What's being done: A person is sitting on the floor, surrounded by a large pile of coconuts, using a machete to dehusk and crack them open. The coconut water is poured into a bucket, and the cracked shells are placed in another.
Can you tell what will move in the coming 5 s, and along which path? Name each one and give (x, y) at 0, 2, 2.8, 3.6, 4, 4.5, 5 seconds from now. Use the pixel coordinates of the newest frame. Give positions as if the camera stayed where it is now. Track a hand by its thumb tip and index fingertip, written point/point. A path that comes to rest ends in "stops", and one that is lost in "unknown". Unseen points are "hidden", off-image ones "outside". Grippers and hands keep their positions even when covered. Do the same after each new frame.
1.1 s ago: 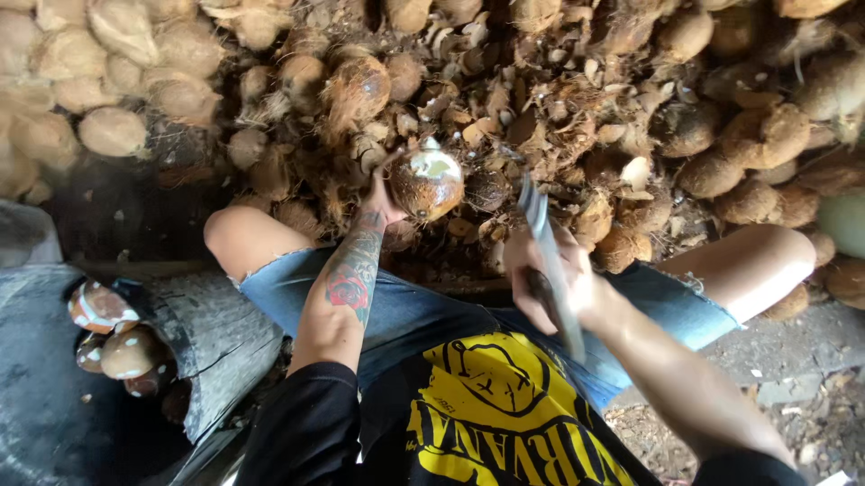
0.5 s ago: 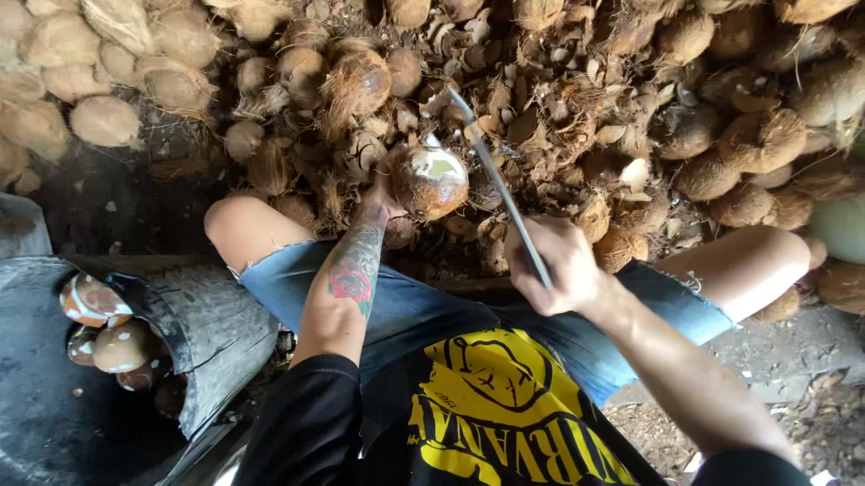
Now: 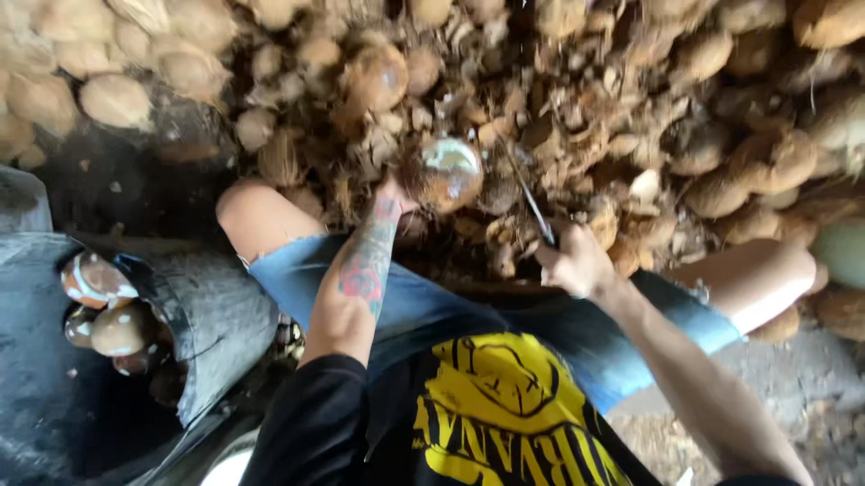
machete: (527, 193) (504, 164) (536, 198) (528, 193) (528, 199) (522, 174) (556, 176)
cracked coconut with exposed white flesh: (443, 174) hidden outside outside outside (303, 366) hidden
right hand: (539, 265)/(555, 269) (507, 184)/(514, 188) (516, 190)/(519, 190) (517, 191)/(517, 193) (518, 196)/(519, 195) (523, 194)/(524, 192) (562, 200)/(566, 206)

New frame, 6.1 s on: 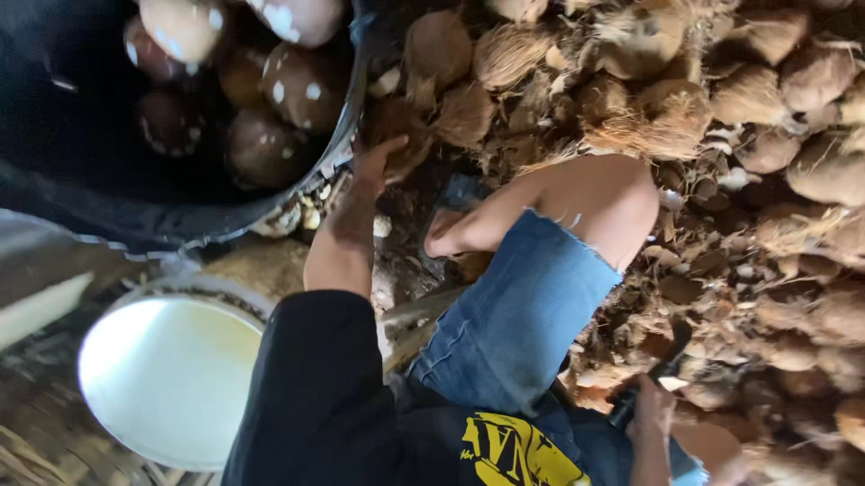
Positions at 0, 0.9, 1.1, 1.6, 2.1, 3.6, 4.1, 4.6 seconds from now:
machete: (665, 362) (703, 389) (700, 409) outside outside (644, 354) outside outside
whole brown coconut: (396, 136) outside (742, 226) (608, 283) (622, 305) (626, 284) (619, 287) (616, 295)
left hand: (412, 139)/(401, 145) outside outside/(748, 136) (660, 264)/(630, 241) (674, 261)/(676, 307) (677, 274)/(668, 299) (666, 273)/(658, 293) (663, 273)/(653, 286)
right hand: (630, 386)/(623, 390) (647, 392)/(635, 394) (629, 402)/(615, 406) outside outside (594, 393)/(580, 406) outside outside

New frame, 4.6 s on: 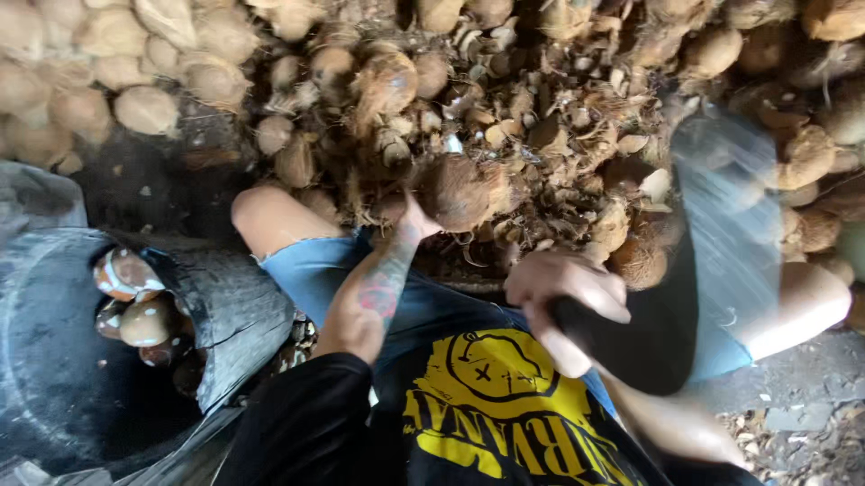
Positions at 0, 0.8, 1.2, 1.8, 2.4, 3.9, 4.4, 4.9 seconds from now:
machete: (689, 290) (656, 180) (623, 168) (727, 357) (506, 242) (453, 216) (480, 215) (512, 224)
whole brown coconut: (456, 192) (445, 158) (445, 169) (447, 188) (447, 186) (449, 170) (434, 175) (434, 174)
left hand: (434, 155)/(461, 162) (431, 143)/(451, 153) (427, 148)/(444, 157) (434, 163)/(446, 172) (422, 157)/(436, 164) (422, 144)/(424, 144) (390, 151)/(437, 153) (391, 156)/(441, 154)
right hand: (532, 303)/(521, 309) (540, 265)/(547, 267) (552, 248)/(569, 234) (525, 316)/(536, 318) (492, 286)/(496, 290) (477, 295)/(490, 289) (497, 289)/(504, 288) (500, 267)/(504, 273)

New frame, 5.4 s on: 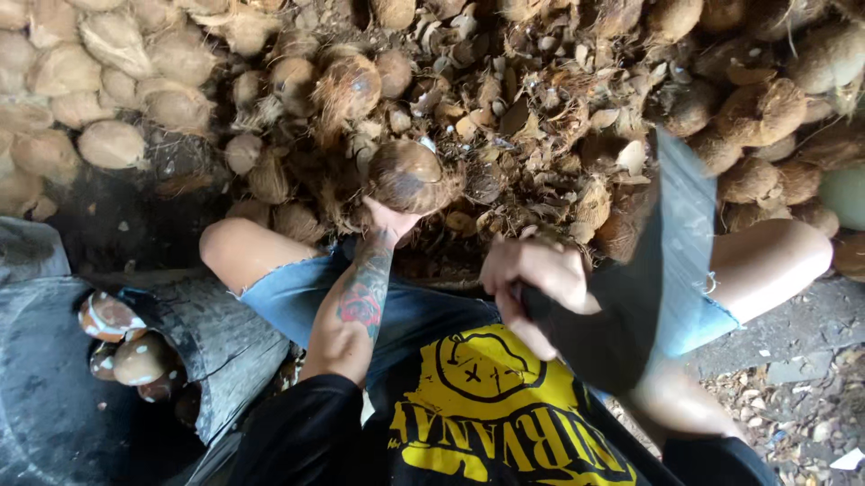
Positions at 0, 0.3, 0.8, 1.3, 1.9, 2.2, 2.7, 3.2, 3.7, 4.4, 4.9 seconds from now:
machete: (655, 290) (750, 389) (499, 201) (508, 215) (497, 212) (627, 165) (490, 206) (477, 183) (469, 217) (715, 345) (510, 174)
left hand: (367, 180)/(422, 167) (364, 174)/(413, 161) (372, 158)/(406, 151) (384, 161)/(415, 154) (379, 161)/(404, 161) (373, 155)/(395, 156) (373, 165)/(390, 164) (369, 156)/(403, 163) (385, 165)/(394, 170) (400, 167)/(411, 179) (356, 176)/(397, 172)
right hand: (493, 304)/(492, 304) (545, 344)/(552, 357) (489, 270)/(492, 282) (482, 252)/(489, 269) (501, 252)/(499, 258) (516, 255)/(520, 256) (482, 271)/(489, 279) (496, 254)/(510, 263) (477, 277)/(505, 273) (518, 296)/(533, 302) (499, 251)/(501, 267)

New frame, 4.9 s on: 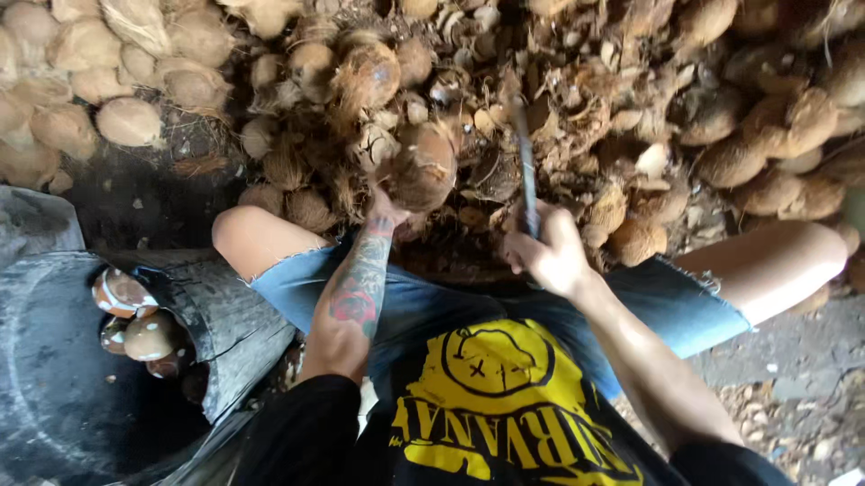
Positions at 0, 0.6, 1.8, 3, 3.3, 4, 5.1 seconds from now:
machete: (526, 169) (495, 182) (489, 192) (502, 219) (609, 206) (550, 145) (451, 187)
whole brown coconut: (422, 166) (403, 164) (419, 168) (416, 174) (421, 178) (435, 172) (417, 155)
left hand: (367, 164)/(409, 162) (363, 163)/(402, 156) (356, 168)/(399, 155) (382, 163)/(412, 161) (371, 167)/(401, 164) (400, 145)/(440, 145) (395, 157)/(416, 170)
right hand: (510, 246)/(512, 263) (495, 242)/(502, 267) (495, 251)/(512, 280) (500, 257)/(502, 286) (503, 261)/(509, 265) (505, 248)/(506, 254) (463, 272)/(470, 277)

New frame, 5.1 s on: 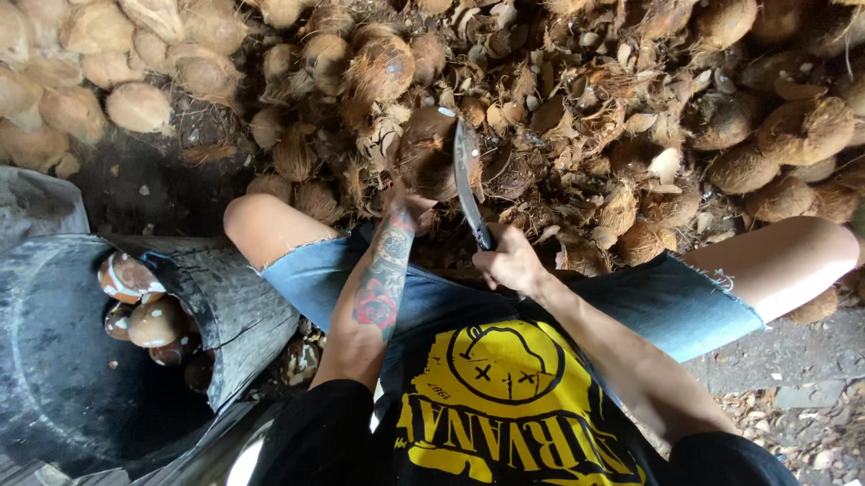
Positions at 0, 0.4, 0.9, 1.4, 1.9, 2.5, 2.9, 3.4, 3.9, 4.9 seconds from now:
machete: (466, 186) (576, 231) (567, 180) (475, 197) (476, 156) (479, 194) (590, 195) (486, 199) (565, 202) (542, 175)
whole brown coconut: (432, 154) (436, 165) (438, 171) (430, 164) (434, 160) (431, 166) (432, 175) (431, 162) stops
left hand: (411, 155)/(430, 169) (401, 150)/(432, 139) (413, 150)/(428, 161) (413, 157)/(430, 150) (394, 157)/(442, 139) (413, 147)/(417, 155) (402, 163)/(418, 158) (374, 150)/(407, 153) (392, 150)/(418, 145) (406, 137)/(432, 143)
right hand: (476, 272)/(482, 278) (483, 267)/(495, 279) (508, 261)/(513, 268) (488, 267)/(508, 273) (464, 239)/(465, 250) (497, 258)/(504, 246) (513, 268)/(524, 274) (498, 285)/(506, 299) (510, 284)/(521, 291) (516, 248)/(518, 258)

